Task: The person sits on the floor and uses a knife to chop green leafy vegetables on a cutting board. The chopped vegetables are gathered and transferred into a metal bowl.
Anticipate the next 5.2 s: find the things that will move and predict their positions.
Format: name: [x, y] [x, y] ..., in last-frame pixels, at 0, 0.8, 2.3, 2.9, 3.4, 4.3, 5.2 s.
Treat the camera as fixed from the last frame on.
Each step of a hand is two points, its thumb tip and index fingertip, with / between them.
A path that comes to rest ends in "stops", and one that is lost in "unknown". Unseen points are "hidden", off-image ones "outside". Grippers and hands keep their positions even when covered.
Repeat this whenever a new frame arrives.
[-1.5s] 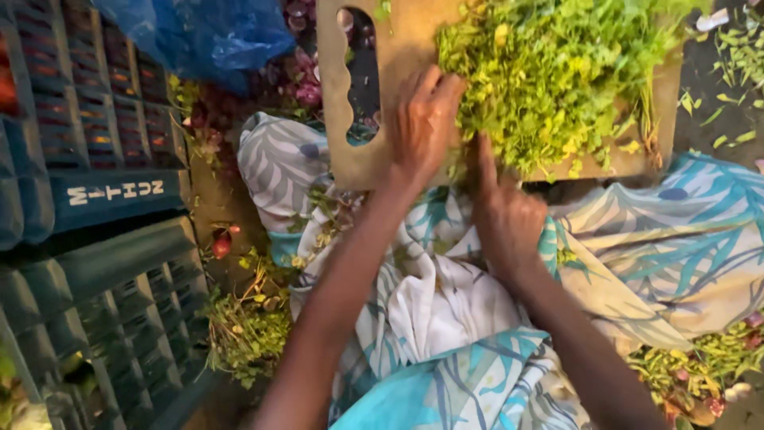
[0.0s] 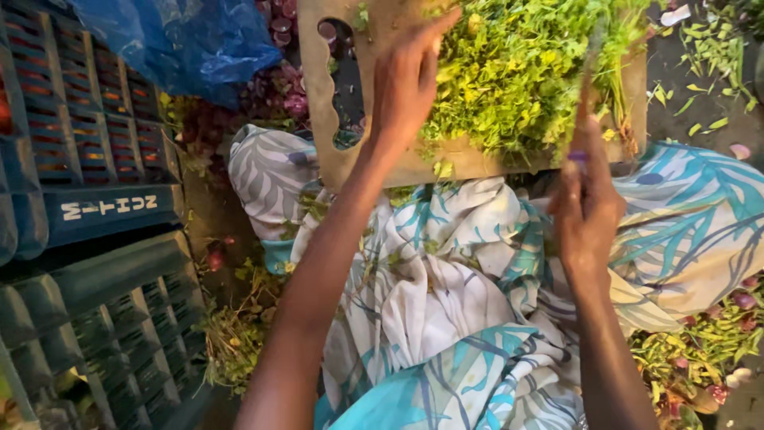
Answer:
purple-handled knife: [585, 102] [515, 106] [552, 93] [539, 62] outside [452, 101] [542, 89]
pile of green coriander leaves: [519, 74] [532, 64] [518, 75] [518, 58] [508, 66] stops
small bunch of coriander stems: [620, 102] [620, 102] [620, 102] [620, 102] [646, 56] [403, 108] [181, 240]
left hand: [431, 56]/[447, 21] [483, 124]/[492, 92] [440, 75]/[446, 49] [446, 53]/[458, 26] [631, 106]/[650, 90] [406, 136]/[377, 98] [298, 189]/[272, 179]
right hand: [566, 170]/[594, 130] [510, 159]/[513, 116] [543, 152]/[559, 108] [536, 134]/[552, 84] [749, 183]/[724, 186] [465, 164]/[468, 115] [538, 136]/[550, 90]

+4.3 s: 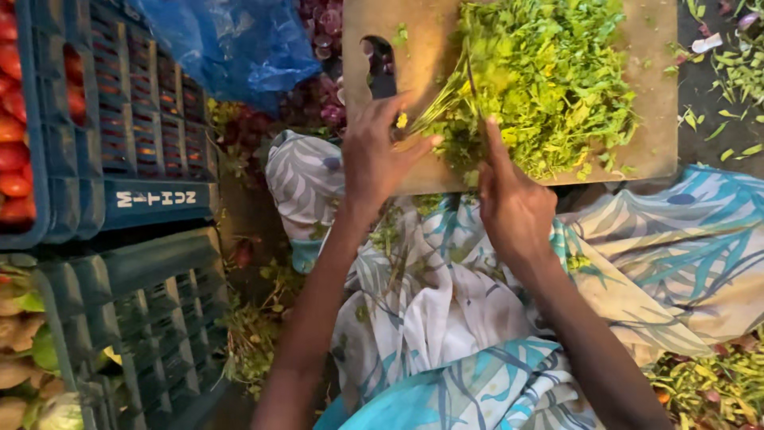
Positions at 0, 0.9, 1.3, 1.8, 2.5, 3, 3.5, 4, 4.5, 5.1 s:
purple-handled knife: [480, 110] [569, 104] [533, 123] [497, 122] [531, 93] [498, 79] [493, 92] [521, 138] [495, 92] [539, 101]
pile of green coriander leaves: [543, 84] [543, 84] [541, 85] [551, 92] [541, 73] [542, 77] [536, 70] [547, 71] [545, 60] [541, 79]
small bunch of coriander stems: [432, 113] [211, 222] [231, 216] stops
left hand: [431, 141]/[407, 102] [324, 184]/[300, 172] [460, 109]/[457, 58] [458, 104]/[464, 84] [448, 105]/[462, 61] [457, 104]/[469, 91] [460, 103]/[472, 88] [473, 61]/[470, 25] [471, 128]/[488, 103] [484, 104]/[488, 41]
right hand: [487, 172]/[494, 125] [562, 149]/[576, 106] [530, 175]/[549, 131] [502, 171]/[501, 122] [529, 152]/[543, 107] [498, 138]/[508, 95] [495, 141]/[499, 101] [519, 180]/[534, 139] [502, 146]/[505, 102] [540, 157]/[554, 114]

